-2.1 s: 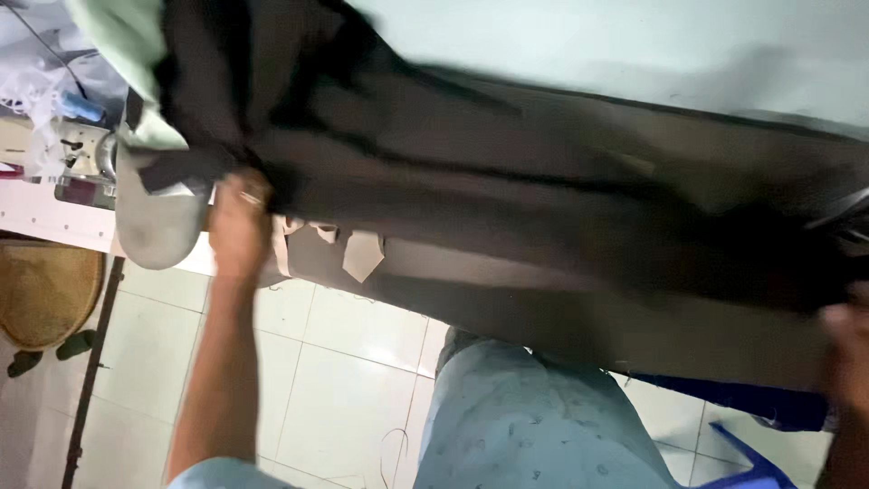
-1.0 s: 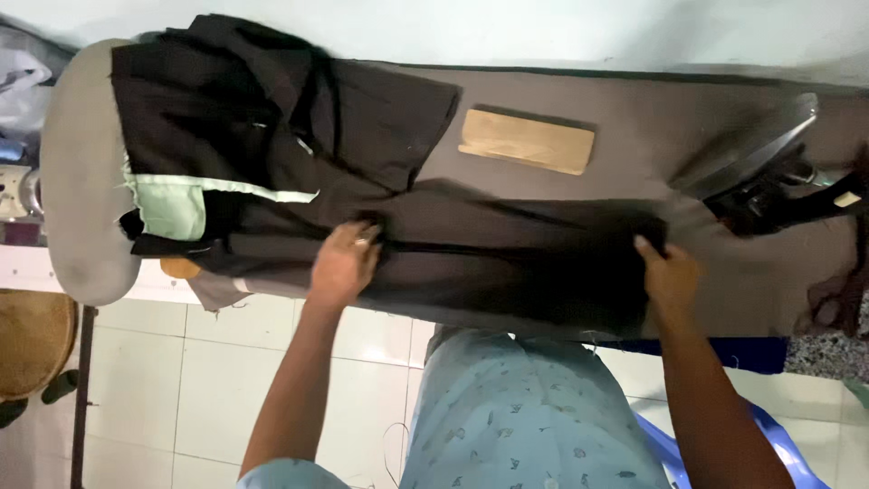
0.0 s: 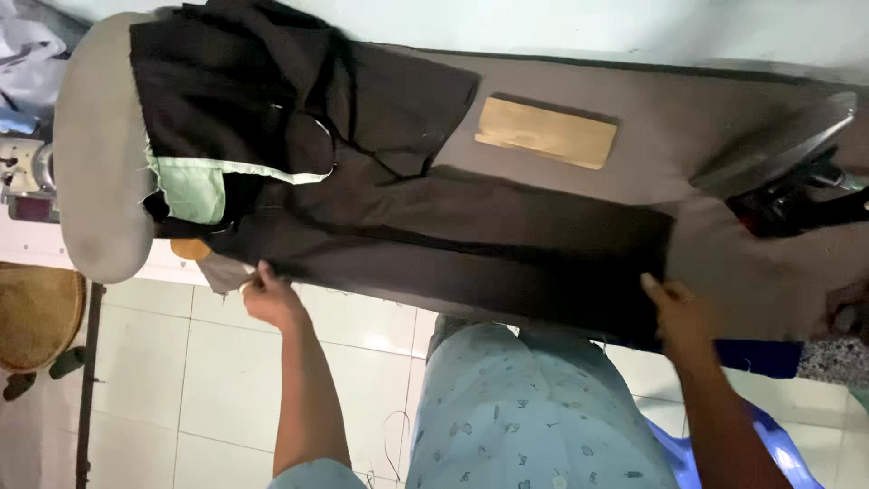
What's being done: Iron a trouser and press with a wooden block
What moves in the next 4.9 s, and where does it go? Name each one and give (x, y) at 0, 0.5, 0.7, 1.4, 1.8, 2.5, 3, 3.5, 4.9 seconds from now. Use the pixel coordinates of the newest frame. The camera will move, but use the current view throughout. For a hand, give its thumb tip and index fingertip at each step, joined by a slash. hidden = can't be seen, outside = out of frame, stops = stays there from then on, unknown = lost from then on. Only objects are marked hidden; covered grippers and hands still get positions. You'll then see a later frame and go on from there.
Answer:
dark brown trousers: (387, 217) (377, 212) (379, 210) (372, 202) (379, 207) (380, 202) (380, 202) (380, 202) (364, 200)
steam iron: (787, 174) (787, 174) (787, 174) (787, 174) (787, 174) (787, 174) (737, 265) (594, 283) (447, 254)
left hand: (264, 263)/(273, 270) (385, 223)/(394, 200) (383, 194)/(399, 172) (508, 282)/(512, 260) (566, 306)/(583, 284) (589, 307)/(585, 270) (577, 304)/(559, 266) (499, 281)/(478, 249) (346, 252)/(342, 236)
right hand: (639, 278)/(655, 287) (637, 237)/(656, 254) (658, 236)/(667, 237) (637, 250)/(674, 237) (577, 303)/(580, 267) (725, 264)/(812, 248) (724, 251)/(753, 265) (554, 291)/(582, 271) (387, 274)/(433, 239)

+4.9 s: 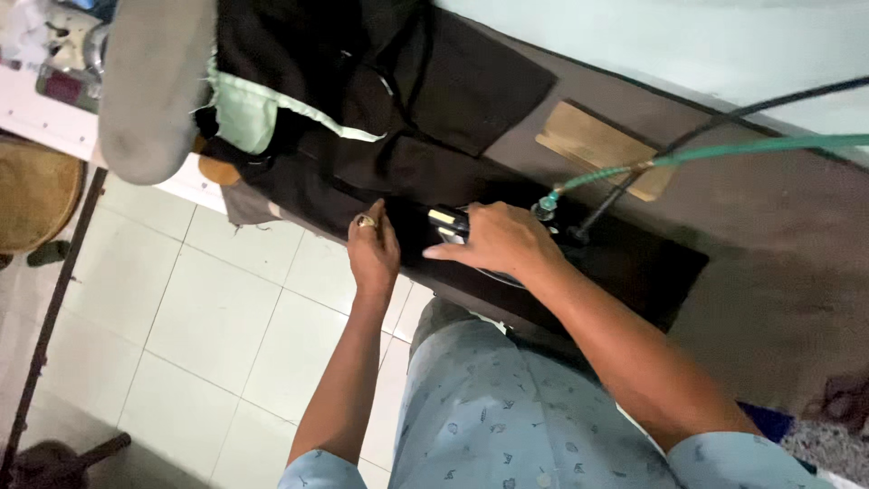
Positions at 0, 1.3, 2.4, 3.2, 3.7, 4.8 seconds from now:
steam iron: (496, 244) (571, 260) (666, 315) (696, 330) (669, 307) (720, 348)
wooden block: (604, 149) (425, 186) (506, 254) (551, 232) (513, 214) (578, 272)
left hand: (384, 217)/(383, 200) (437, 197)/(435, 178) (512, 284)/(526, 253) (561, 262)/(567, 222) (520, 244)/(525, 202) (579, 303)/(589, 274)
right hand: (431, 248)/(479, 226) (516, 268)/(548, 247) (643, 311)/(651, 308) (649, 306)/(695, 303) (601, 305)/(633, 302) (720, 322)/(743, 331)

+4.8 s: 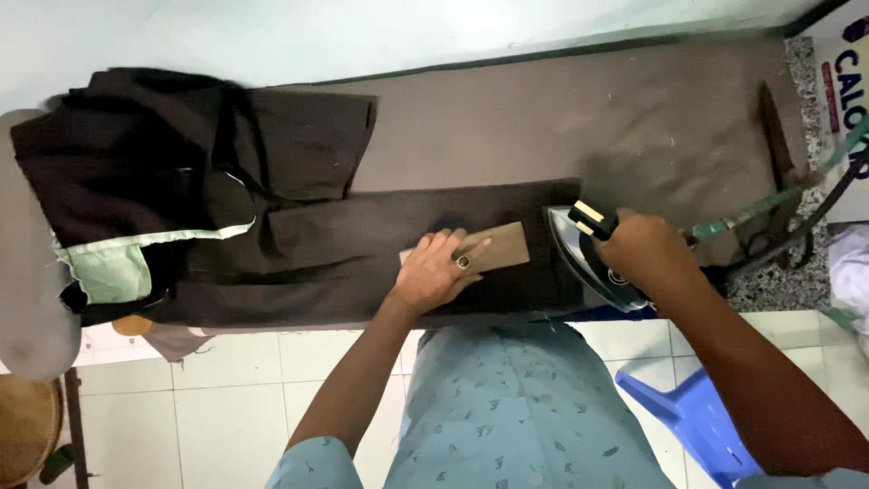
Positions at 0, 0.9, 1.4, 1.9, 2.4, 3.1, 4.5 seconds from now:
steam iron: (608, 258) (692, 153) (683, 154) (648, 247) (603, 245) (600, 232) (680, 135)
wooden block: (468, 253) (498, 246) (566, 242) (490, 219) (460, 221) (458, 223) (533, 184)
left hand: (481, 279)/(477, 250) (508, 268)/(518, 232) (587, 262)/(577, 211) (513, 225)/(498, 184) (482, 227)/(464, 188) (481, 227)/(464, 192) (556, 203)/(567, 163)
right hand: (589, 238)/(617, 235) (695, 166)/(715, 174) (686, 180)/(701, 186) (638, 213)/(656, 225) (579, 197)/(617, 215) (577, 188)/(615, 198) (687, 157)/(706, 158)

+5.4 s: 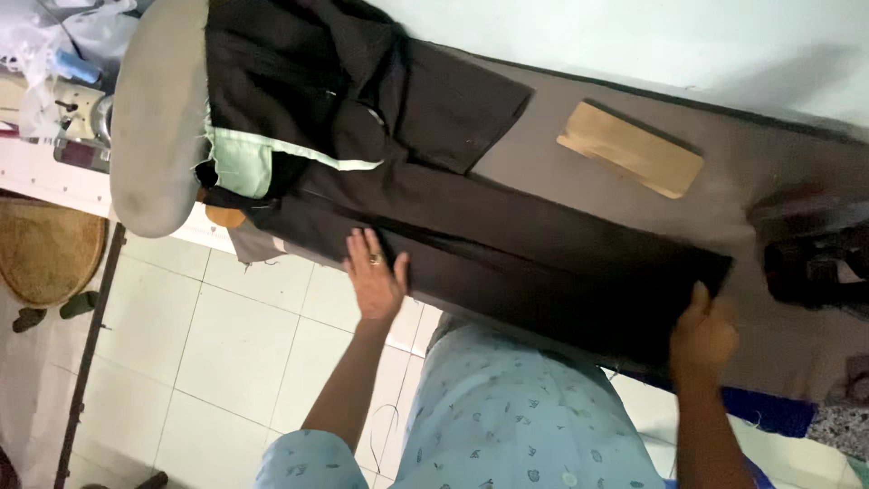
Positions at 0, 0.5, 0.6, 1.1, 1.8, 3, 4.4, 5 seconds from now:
dark brown trousers: (421, 197) (510, 243) (507, 239) (478, 231) (481, 247) (490, 218) (490, 218) (456, 189)
steam iron: (808, 251) (808, 251) (808, 251) (808, 251) (808, 251) (845, 220) (516, 285) (450, 265)
left hand: (405, 255)/(368, 232) (462, 300)/(453, 287) (428, 284)/(420, 268) (364, 252)/(351, 222) (450, 310)/(442, 288) (543, 321)/(531, 281) (437, 267)/(426, 237) (358, 225)/(363, 223)
right hand: (687, 313)/(702, 284) (852, 363)/(862, 369) (772, 344)/(780, 344) (535, 288)/(540, 247) (440, 231)/(442, 204) (840, 242)/(857, 239) (480, 289)/(517, 265) (413, 263)/(456, 243)

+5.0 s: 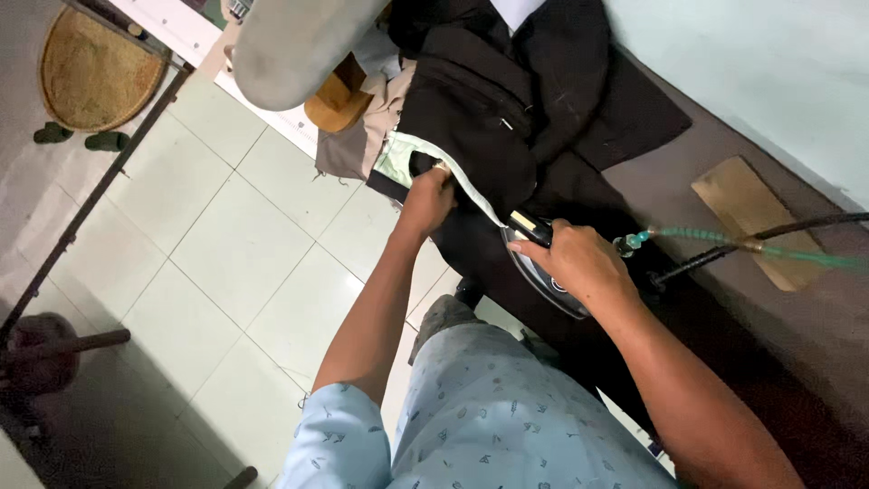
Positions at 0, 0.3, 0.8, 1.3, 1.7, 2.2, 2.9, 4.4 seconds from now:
dark brown trousers: (557, 190) (555, 179) (548, 185) (545, 181) (548, 177) (549, 200) (559, 222) (559, 222)
steam iron: (557, 265) (540, 252) (543, 278) (523, 254) (519, 260) (561, 292) (529, 254) (780, 421)
wooden block: (758, 223) (758, 223) (758, 223) (758, 223) (758, 223) (758, 223) (758, 223) (591, 302)
left hand: (456, 185)/(460, 185) (460, 203)/(465, 183) (379, 115)/(372, 102) (428, 232)/(434, 249) (434, 240)/(441, 258) (438, 251)/(446, 268) (478, 310)/(473, 325) (576, 322)/(612, 293)
right hand: (514, 247)/(557, 244) (503, 226)/(544, 224) (516, 250)/(558, 262) (492, 231)/(538, 222) (482, 237)/(525, 225) (521, 273)/(565, 268) (488, 228)/(527, 227) (718, 411)/(745, 410)

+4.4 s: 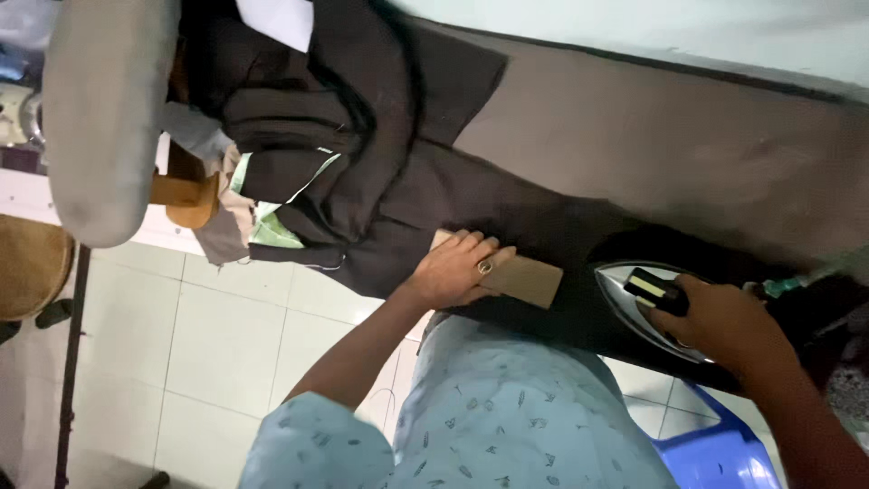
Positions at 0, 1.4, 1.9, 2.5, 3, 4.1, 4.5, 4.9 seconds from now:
dark brown trousers: (434, 204) (434, 204) (434, 204) (434, 204) (434, 204) (405, 74) (445, 103) (425, 192)
steam iron: (672, 312) (581, 296) (756, 329) outside outside (848, 192) stops
wooden block: (498, 269) (443, 209) (514, 276) (687, 329) (628, 174) (557, 139) stops
left hand: (497, 292)/(513, 251) (451, 238)/(431, 182) (498, 301)/(516, 270) (665, 356)/(687, 326) (579, 183)/(621, 156) (114, 11)/(130, 48) (123, 125)/(133, 110) (304, 254)/(300, 230)
right hand: (650, 312)/(677, 297) (518, 303)/(534, 296) (646, 306)/(668, 310) (809, 194)/(837, 202) (800, 227)/(827, 210) (819, 265)/(812, 256) (792, 275)/(803, 246) (679, 326)/(702, 298)

